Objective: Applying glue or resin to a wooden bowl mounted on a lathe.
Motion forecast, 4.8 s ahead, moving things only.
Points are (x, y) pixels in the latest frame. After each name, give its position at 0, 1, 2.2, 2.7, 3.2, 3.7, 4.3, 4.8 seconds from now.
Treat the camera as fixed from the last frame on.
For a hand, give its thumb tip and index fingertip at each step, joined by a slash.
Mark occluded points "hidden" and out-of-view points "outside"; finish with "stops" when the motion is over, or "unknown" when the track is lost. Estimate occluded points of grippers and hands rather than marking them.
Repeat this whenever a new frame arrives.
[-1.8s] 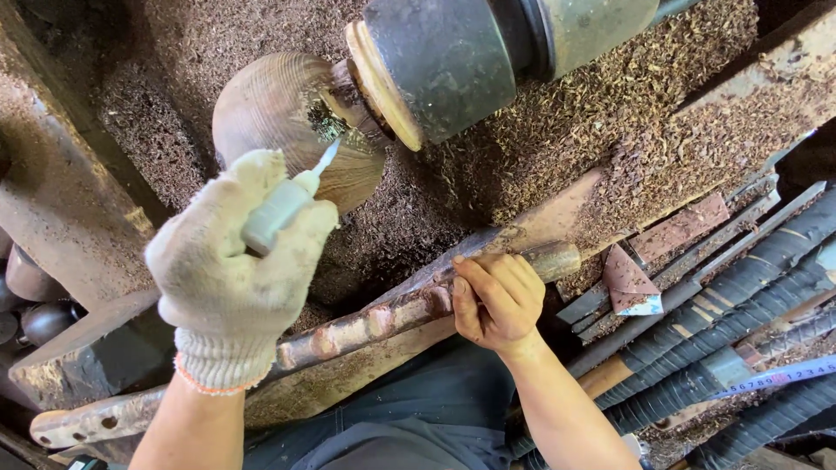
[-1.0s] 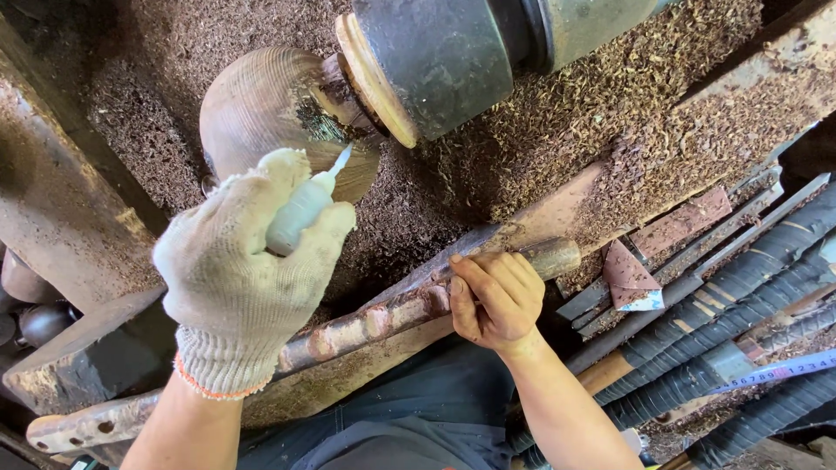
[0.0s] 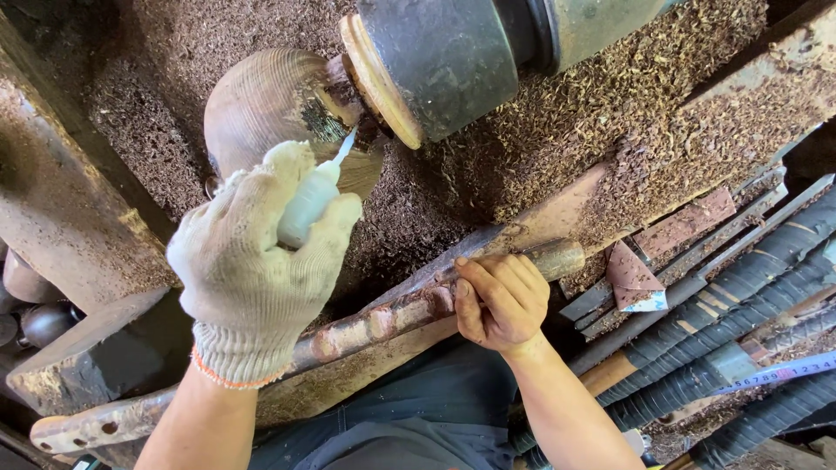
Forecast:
small white glue bottle with nozzle: (311, 202) (305, 183) (79, 204) (90, 214) (112, 205) (103, 194) (75, 190) (85, 208)
left hand: (352, 192)/(304, 150) (341, 178)/(300, 130) (89, 207)/(63, 169) (98, 208)/(80, 175) (125, 204)/(102, 174) (116, 201)/(92, 165) (89, 195)/(75, 161) (91, 206)/(79, 176)
right hand: (464, 271)/(462, 263) (370, 225)/(370, 208) (284, 98)/(287, 66) (179, 171)/(207, 143) (192, 208)/(200, 125) (242, 244)/(228, 154) (239, 155)/(250, 51) (200, 96)/(256, 60)

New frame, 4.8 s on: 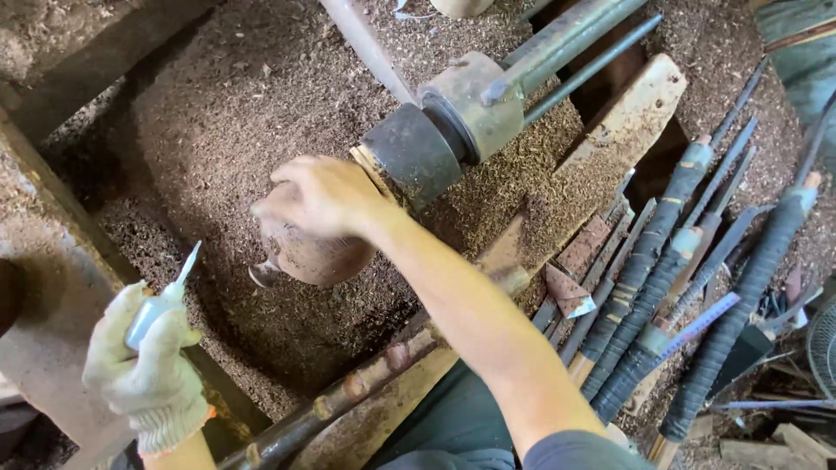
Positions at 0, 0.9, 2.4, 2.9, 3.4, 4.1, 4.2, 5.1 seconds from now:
small white glue bottle with nozzle: (157, 316) (256, 294) (312, 258) (337, 264) (353, 254) (363, 254) stops
left hand: (166, 312)/(147, 293) (276, 288)/(247, 257) (337, 248)/(309, 223) (358, 256)/(332, 228) (376, 251)/(351, 222) (387, 249)/(362, 221) (387, 247)/(364, 221) (381, 249)/(357, 221)
right hand: (257, 211)/(276, 185) (426, 300)/(427, 280) (430, 292)/(431, 279) stops

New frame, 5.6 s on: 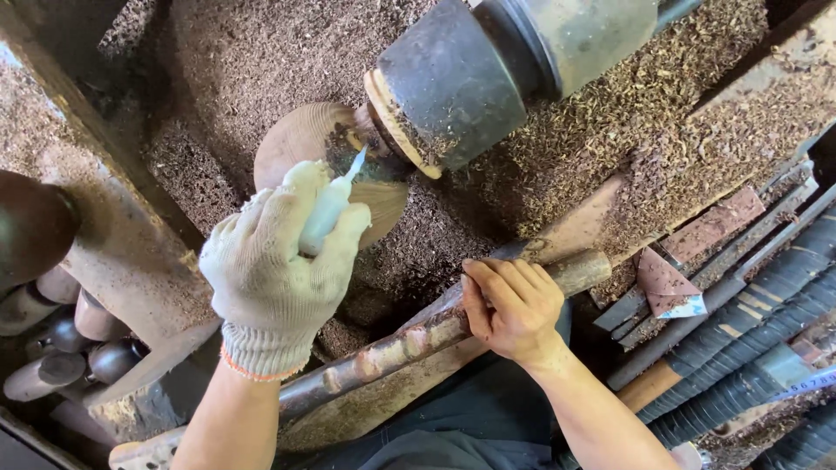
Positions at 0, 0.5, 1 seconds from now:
small white glue bottle with nozzle: (325, 213) (323, 205) (311, 233)
left hand: (360, 205)/(321, 176) (355, 197)/(316, 169) (346, 223)/(302, 190)

